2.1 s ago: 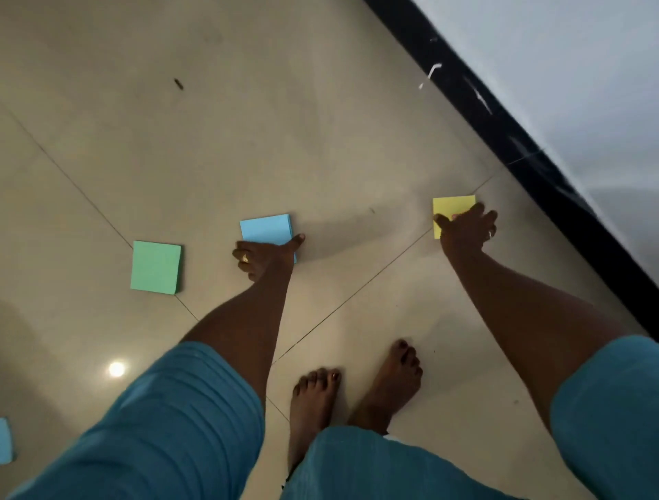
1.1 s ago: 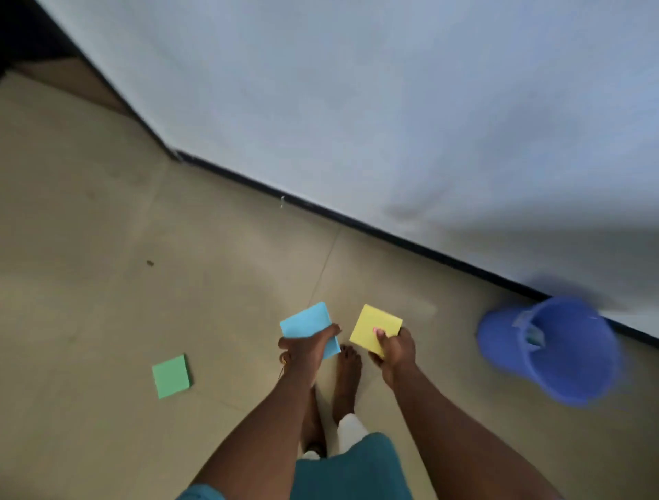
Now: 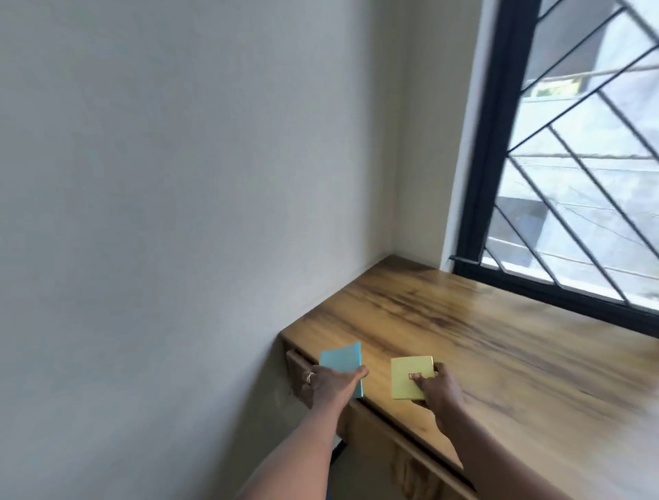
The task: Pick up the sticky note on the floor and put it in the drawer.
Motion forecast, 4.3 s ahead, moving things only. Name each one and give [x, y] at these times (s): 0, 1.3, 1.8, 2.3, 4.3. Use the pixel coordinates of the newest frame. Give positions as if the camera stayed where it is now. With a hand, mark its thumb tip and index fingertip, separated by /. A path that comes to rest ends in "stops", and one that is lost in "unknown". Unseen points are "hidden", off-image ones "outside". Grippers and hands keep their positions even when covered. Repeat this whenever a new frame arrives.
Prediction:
blue sticky note pad: [342, 367] [372, 333] stops
yellow sticky note pad: [413, 377] [412, 345] stops
left hand: [366, 366]/[323, 373] [382, 338]/[346, 338] outside outside unknown
right hand: [411, 379]/[421, 370] [416, 360]/[426, 332] outside outside unknown

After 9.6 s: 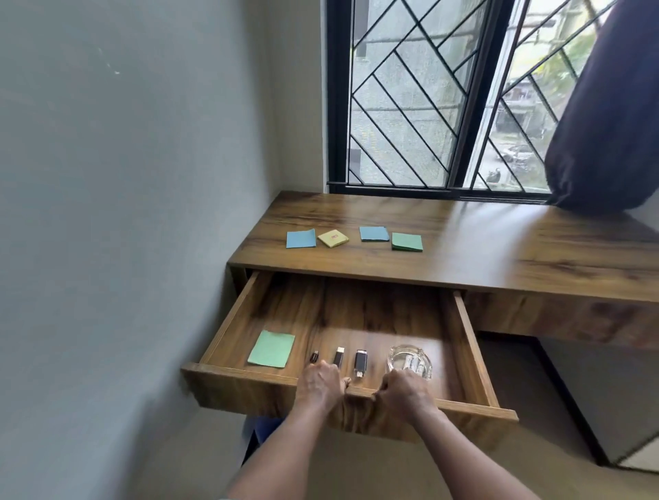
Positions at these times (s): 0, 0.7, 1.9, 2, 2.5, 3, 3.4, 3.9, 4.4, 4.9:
blue sticky note pad: [301, 239] [301, 239] [303, 238] [304, 240] [300, 245] [333, 280] [378, 342] [387, 350] stops
yellow sticky note pad: [334, 238] [334, 238] [332, 237] [332, 238] [337, 250] [386, 298] [423, 350] [425, 352] stops
wooden desk drawer: [350, 410] [345, 457] [334, 395] stops
left hand: [347, 374]/[335, 385] [327, 416]/[321, 416] [300, 241]/[294, 225] [302, 247]/[296, 227] [302, 253]/[286, 237] [322, 278]/[320, 260] [364, 333]/[366, 315] [389, 358]/[379, 333] [385, 300]/[380, 282] [371, 235]/[363, 227]
right hand: [385, 391]/[384, 391] [360, 420]/[373, 430] [329, 243]/[339, 240] [324, 242]/[335, 237] [324, 256]/[348, 242] [370, 305]/[398, 291] [403, 347]/[444, 341] [409, 352]/[442, 345] [411, 305]/[424, 299] [404, 236]/[420, 241]

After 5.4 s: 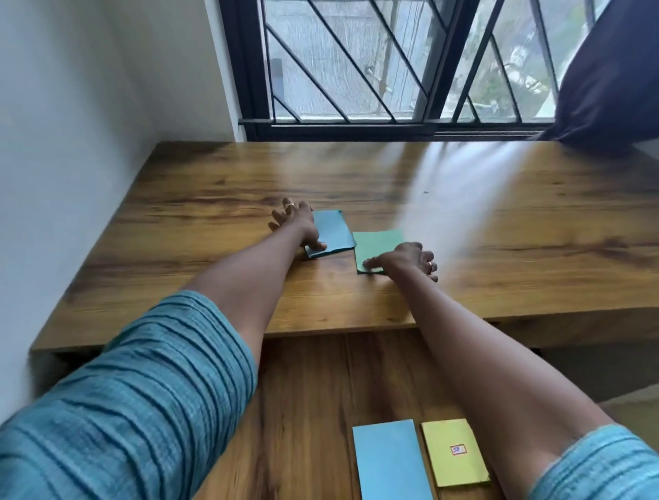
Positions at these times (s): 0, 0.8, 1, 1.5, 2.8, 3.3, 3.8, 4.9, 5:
blue sticky note pad: [327, 233] [237, 467] outside outside outside outside outside hidden hidden
green sticky note pad: [380, 252] [328, 453] [310, 493] outside outside outside outside hidden hidden
wooden desk drawer: [329, 464] [329, 464] [329, 464] [329, 464] [329, 464] outside [319, 485] [315, 352] [315, 346]
left hand: [324, 246]/[304, 210] [208, 448]/[198, 387] [167, 497]/[150, 443] [196, 482]/[182, 441] outside outside outside [275, 333]/[264, 356] [278, 320]/[268, 346]
right hand: [367, 263]/[412, 255] [357, 474]/[361, 446] outside/[346, 474] outside outside outside outside [453, 307]/[436, 341] [449, 294]/[435, 329]

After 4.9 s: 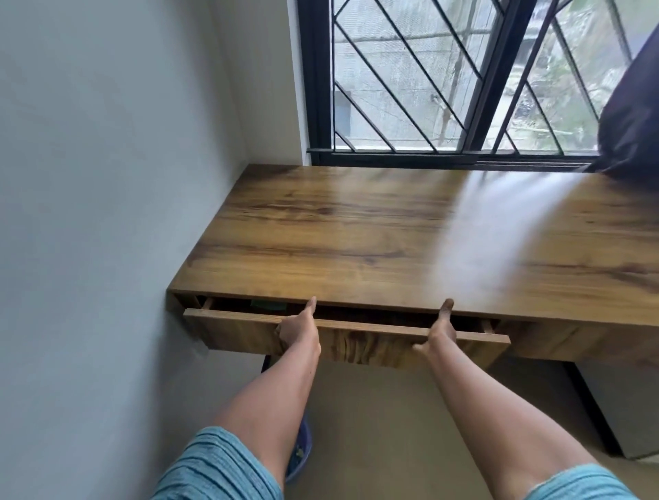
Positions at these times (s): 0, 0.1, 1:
right hand: [450, 297]/[440, 328] [449, 286]/[442, 319] [430, 290]/[429, 306]

